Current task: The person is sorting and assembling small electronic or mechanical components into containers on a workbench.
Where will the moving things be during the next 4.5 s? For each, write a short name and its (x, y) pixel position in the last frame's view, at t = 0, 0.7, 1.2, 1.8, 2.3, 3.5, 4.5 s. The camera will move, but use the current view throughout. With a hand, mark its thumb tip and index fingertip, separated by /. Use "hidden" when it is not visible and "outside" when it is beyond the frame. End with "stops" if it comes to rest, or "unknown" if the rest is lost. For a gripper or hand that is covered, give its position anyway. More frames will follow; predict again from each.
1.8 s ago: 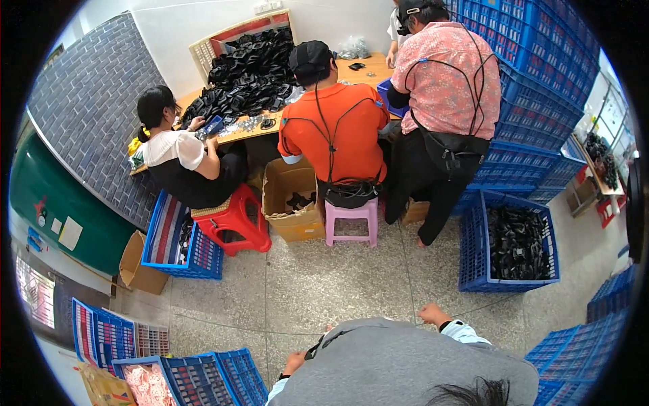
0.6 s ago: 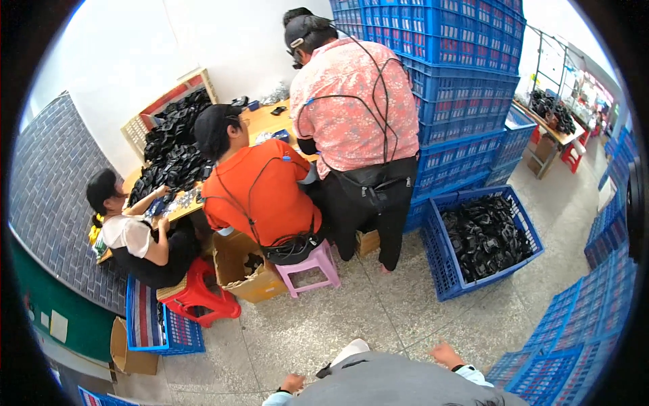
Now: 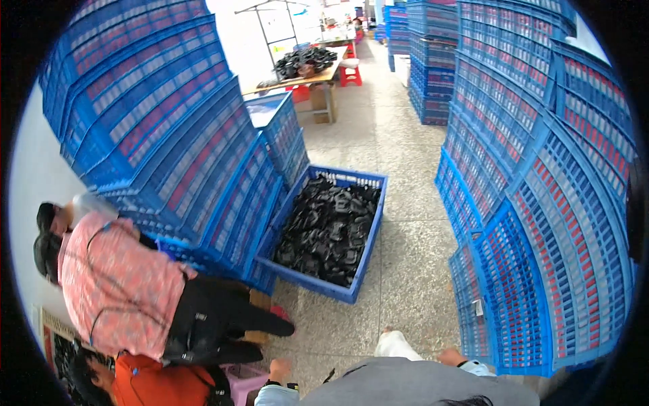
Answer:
left hand: (291, 366)/(287, 370) (330, 304)/(325, 312) (365, 382)/(368, 388) outside outside outside outside
right hand: (438, 357)/(441, 357) (444, 264)/(444, 264) (418, 246)/(418, 242) (328, 359)/(327, 354) (256, 357)/(260, 353) (278, 403)/(283, 404) (279, 397)/(283, 394)

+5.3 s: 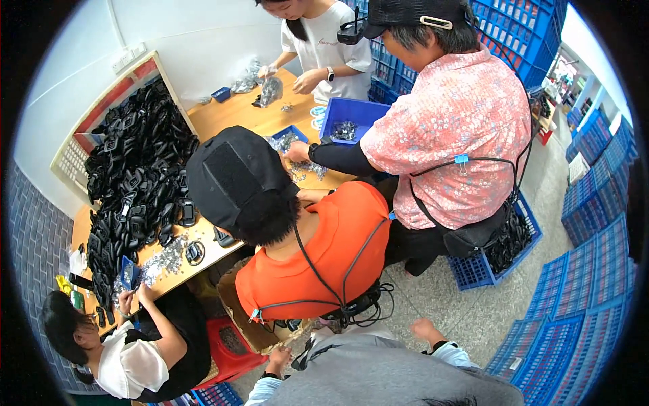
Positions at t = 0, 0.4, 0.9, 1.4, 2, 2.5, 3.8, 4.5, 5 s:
left hand: (290, 348)/(290, 353) (290, 349)/(289, 353) (292, 349)/(291, 353) (293, 350)/(291, 352) (286, 347)/(285, 351) stops
right hand: (410, 327)/(412, 328) (409, 327)/(412, 327) (409, 325)/(412, 326) (408, 325)/(410, 325) (400, 323)/(403, 322) (397, 320)/(400, 320) stops

